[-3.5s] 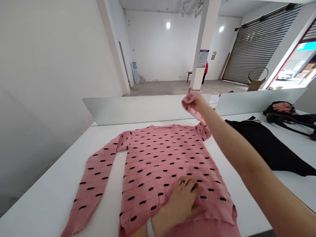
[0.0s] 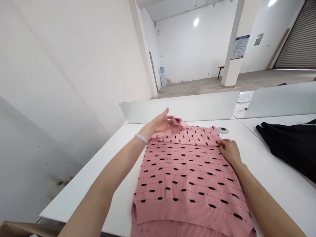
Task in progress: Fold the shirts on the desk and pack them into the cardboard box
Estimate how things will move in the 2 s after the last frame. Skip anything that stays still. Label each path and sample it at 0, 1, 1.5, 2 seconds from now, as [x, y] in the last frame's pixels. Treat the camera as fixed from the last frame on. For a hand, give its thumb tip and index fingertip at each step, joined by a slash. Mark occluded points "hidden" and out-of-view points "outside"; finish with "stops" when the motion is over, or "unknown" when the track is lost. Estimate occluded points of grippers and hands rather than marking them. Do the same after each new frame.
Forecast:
left hand: [171, 109]/[177, 119] [149, 145]/[146, 137] [148, 144]/[151, 140] [149, 144]/[151, 140]
right hand: [221, 145]/[218, 145] [208, 110]/[210, 110] [220, 134]/[218, 133] [219, 144]/[214, 139]

